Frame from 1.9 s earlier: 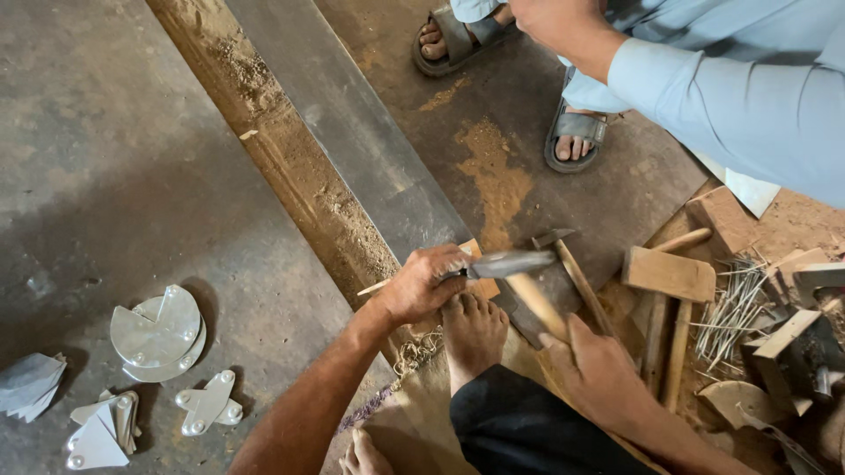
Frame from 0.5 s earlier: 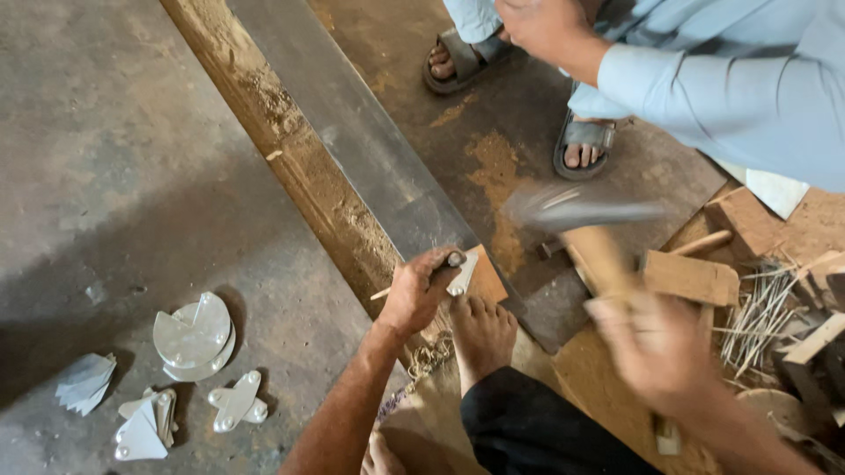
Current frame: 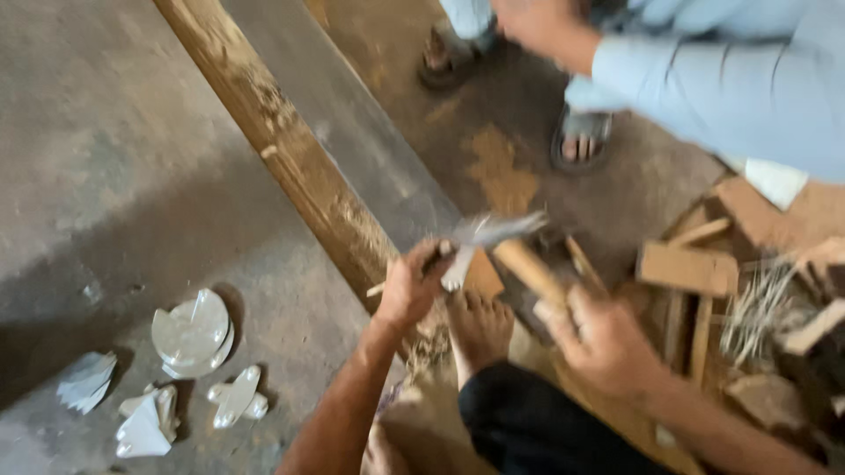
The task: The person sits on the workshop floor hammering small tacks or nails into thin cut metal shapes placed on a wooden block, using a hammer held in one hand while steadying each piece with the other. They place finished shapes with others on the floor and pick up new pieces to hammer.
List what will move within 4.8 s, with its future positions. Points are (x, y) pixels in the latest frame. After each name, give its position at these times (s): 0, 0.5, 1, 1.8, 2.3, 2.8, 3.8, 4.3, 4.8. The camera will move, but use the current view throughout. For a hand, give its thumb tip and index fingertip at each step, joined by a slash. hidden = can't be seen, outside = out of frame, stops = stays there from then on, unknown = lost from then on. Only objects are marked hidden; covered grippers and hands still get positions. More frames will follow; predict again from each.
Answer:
wooden-handled steel hammer: (523, 264) (515, 263) (505, 276) (598, 242) (560, 283) (551, 313) (544, 329) stops
small steel punch: (438, 255) (441, 256) (439, 263) (445, 257) (420, 249) (422, 276) (462, 352) stops
triangular metal piece: (457, 269) (457, 269) (457, 269) (457, 269) (457, 269) (439, 285) outside stops
left hand: (449, 264)/(453, 256) (451, 260)/(452, 244) (451, 266)/(453, 255) (453, 263)/(454, 251) (445, 250)/(439, 250) (418, 291)/(422, 284) outside outside (145, 434)/(95, 419)
right hand: (549, 312)/(560, 307) (539, 308)/(541, 300) (535, 319)/(542, 318) (601, 309)/(598, 316) (558, 323)/(558, 339) (521, 328)/(523, 317) (445, 362)/(447, 367) (447, 359)/(450, 361) (444, 360)/(449, 355)

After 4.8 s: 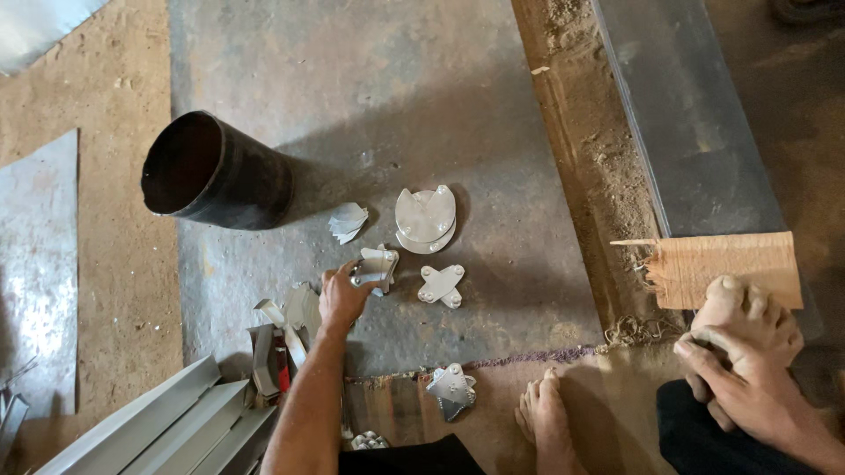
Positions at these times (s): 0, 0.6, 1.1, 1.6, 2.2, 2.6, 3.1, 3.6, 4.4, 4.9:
small steel punch: (708, 348) (670, 318) (696, 333) (688, 329) (699, 340) (696, 343) (715, 331) (740, 315) (674, 214) (687, 220)
triangular metal piece: (371, 269) (522, 320) (657, 360) (631, 340) (576, 300) stops
triangular metal piece: hidden (381, 267) (381, 267) (381, 267) (381, 267) (376, 262) (497, 274) (700, 293) (737, 236) (734, 244)
left hand: (386, 278)/(359, 251) (548, 330)/(535, 313) (625, 362)/(623, 334) (595, 334)/(594, 322) (382, 255)/(352, 230) (385, 257)/(358, 240) (543, 313)/(546, 306) (719, 353)/(729, 279) (703, 221)/(706, 207) (704, 234)/(699, 221)
right hand: (680, 348)/(682, 346) (667, 332)/(658, 295) (683, 341)/(673, 330) (671, 342)/(675, 312) (677, 348)/(672, 338) (672, 342)/(669, 334) (682, 313)/(664, 337) (724, 321)/(725, 298) (766, 224)/(759, 216) (738, 225)/(746, 217)

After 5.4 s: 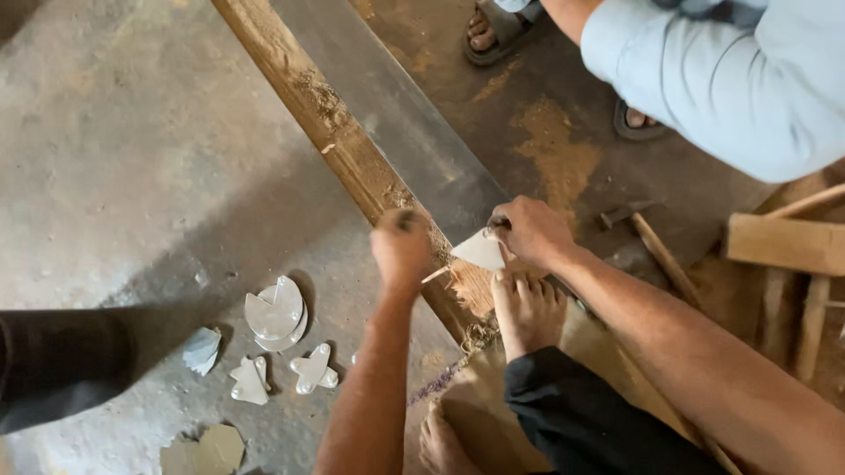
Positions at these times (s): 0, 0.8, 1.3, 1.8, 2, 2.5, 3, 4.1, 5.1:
wooden-handled steel hammer: (604, 313) (604, 313) (625, 309) (619, 253) (629, 225) (568, 235) (553, 236) (664, 236) (590, 265)
small steel punch: (404, 220) (464, 221) (480, 227) (485, 227) (487, 229) (489, 231) (487, 240) (491, 240) (484, 242)
triangular metal piece: (481, 249) (461, 252) stops
left hand: (416, 217)/(420, 213) (482, 223)/(483, 206) (490, 229)/(489, 212) (493, 232)/(491, 217) (496, 232)/(493, 218) (495, 232)/(496, 219) (499, 239)/(498, 221) (501, 246)/(501, 229) (496, 246)/(500, 235)
right hand: (479, 231)/(482, 224) (474, 228)/(471, 204) (623, 329)/(633, 323) (638, 293)/(641, 288) (639, 273)/(635, 265) (576, 265)/(577, 269) (572, 276)/(588, 291) (641, 284)/(634, 285) (598, 304)/(616, 308)

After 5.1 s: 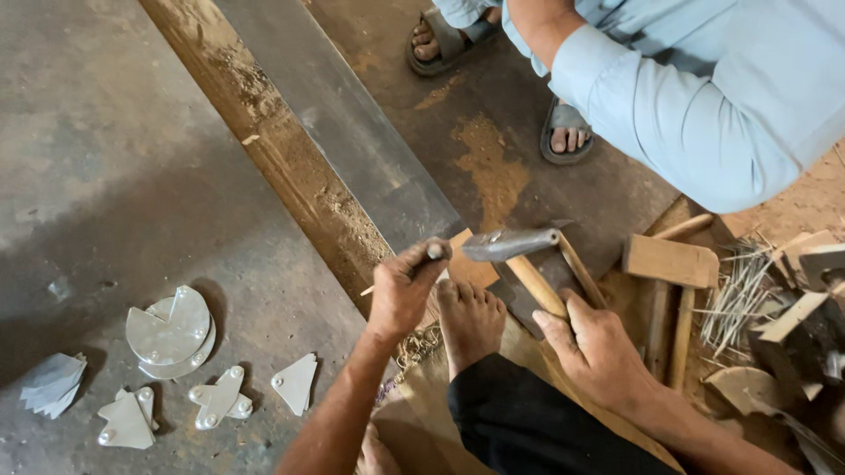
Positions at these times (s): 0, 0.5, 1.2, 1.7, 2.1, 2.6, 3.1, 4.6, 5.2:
wooden-handled steel hammer: (532, 280) (580, 266) (604, 300) (534, 301) (589, 307) (649, 310) (533, 304) (590, 307) (590, 307)
small steel punch: (430, 255) (437, 263) (440, 269) (443, 274) (441, 275) (443, 278) (438, 282) (364, 222) (446, 242)
left hand: (443, 259)/(447, 247) (444, 262)/(446, 251) (445, 273)/(446, 259) (446, 278)/(448, 264) (446, 283)/(448, 275) (449, 287)/(450, 272) (446, 289)/(450, 274) (387, 215)/(389, 221) (459, 242)/(461, 231)
right hand: (541, 318)/(556, 322) (586, 310)/(590, 317) (561, 325)/(561, 316) (527, 313)/(534, 303) (564, 328)/(572, 331) (563, 331)/(559, 335) (544, 329)/(550, 336) (457, 251)/(459, 251) (543, 273)/(550, 269)

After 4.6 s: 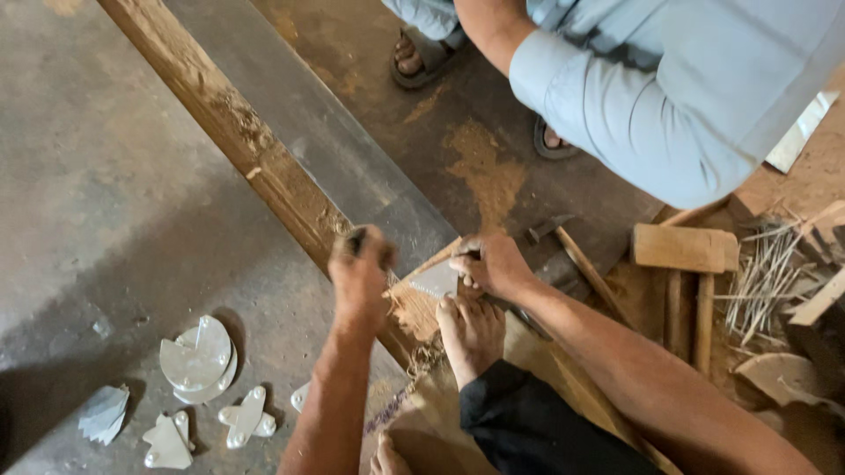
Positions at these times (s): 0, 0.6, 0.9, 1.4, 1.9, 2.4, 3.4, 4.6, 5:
wooden-handled steel hammer: (570, 303) (570, 303) (566, 315) (549, 281) (522, 288) (504, 296) (470, 289) (558, 308) (588, 306)
small steel punch: (355, 241) (436, 252) (435, 246) (443, 251) (443, 256) (445, 257) (438, 269) (450, 271) (451, 275)
left hand: (376, 233)/(379, 238) (448, 251)/(449, 240) (448, 250)/(443, 239) (451, 252)/(448, 240) (449, 255)/(448, 242) (452, 260)/(454, 247) (453, 269)/(453, 250) (458, 279)/(460, 266) (458, 282)/(461, 271)
right hand: (448, 259)/(451, 259) (540, 272)/(548, 267) (578, 345)/(591, 336) (579, 307)/(589, 303) (559, 295)/(570, 293) (547, 300)/(547, 286) (526, 318)/(543, 324) (576, 327)/(580, 339) (593, 332)/(589, 340)

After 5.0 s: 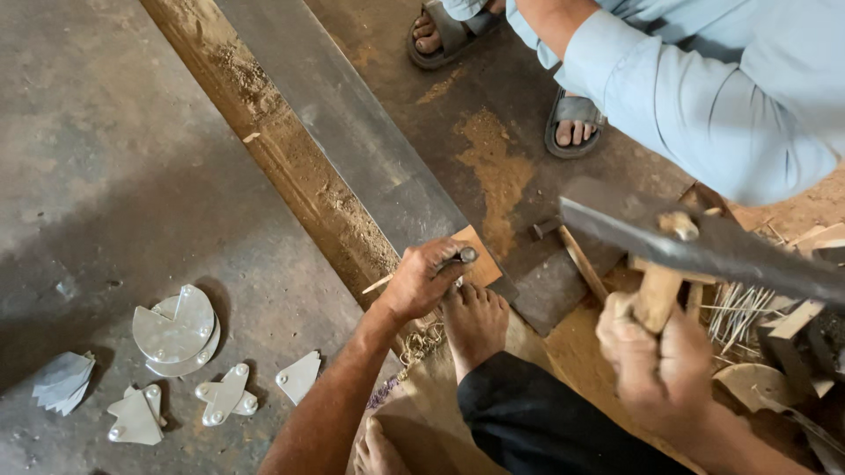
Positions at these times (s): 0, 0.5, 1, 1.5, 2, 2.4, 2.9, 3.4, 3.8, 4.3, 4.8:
wooden-handled steel hammer: (660, 284) (662, 298) (624, 296) (591, 297) (532, 286) (500, 285) (544, 255) (508, 285) (619, 281) (767, 265) (611, 249)
small steel punch: (462, 257) (463, 260) (464, 263) (463, 268) (452, 265) (435, 229) (438, 252) (429, 260) (441, 256) (436, 256) (432, 248)
left hand: (470, 265)/(473, 255) (469, 269)/(473, 254) (469, 270)/(475, 255) (468, 276)/(473, 263) (461, 272)/(467, 262) (448, 236)/(452, 228) (446, 260)/(447, 244) (445, 263)/(448, 243) (450, 259)/(453, 247) (444, 262)/(446, 249) (442, 253)/(441, 238)
right hand: (609, 323)/(602, 331) (614, 322)/(607, 329) (581, 330)/(580, 323) (574, 339)/(581, 320) (553, 328)/(566, 308) (523, 318)/(545, 315) (556, 298)/(559, 300) (534, 322)/(554, 326) (582, 315)/(600, 284) (672, 326)/(657, 313) (602, 309)/(596, 305)

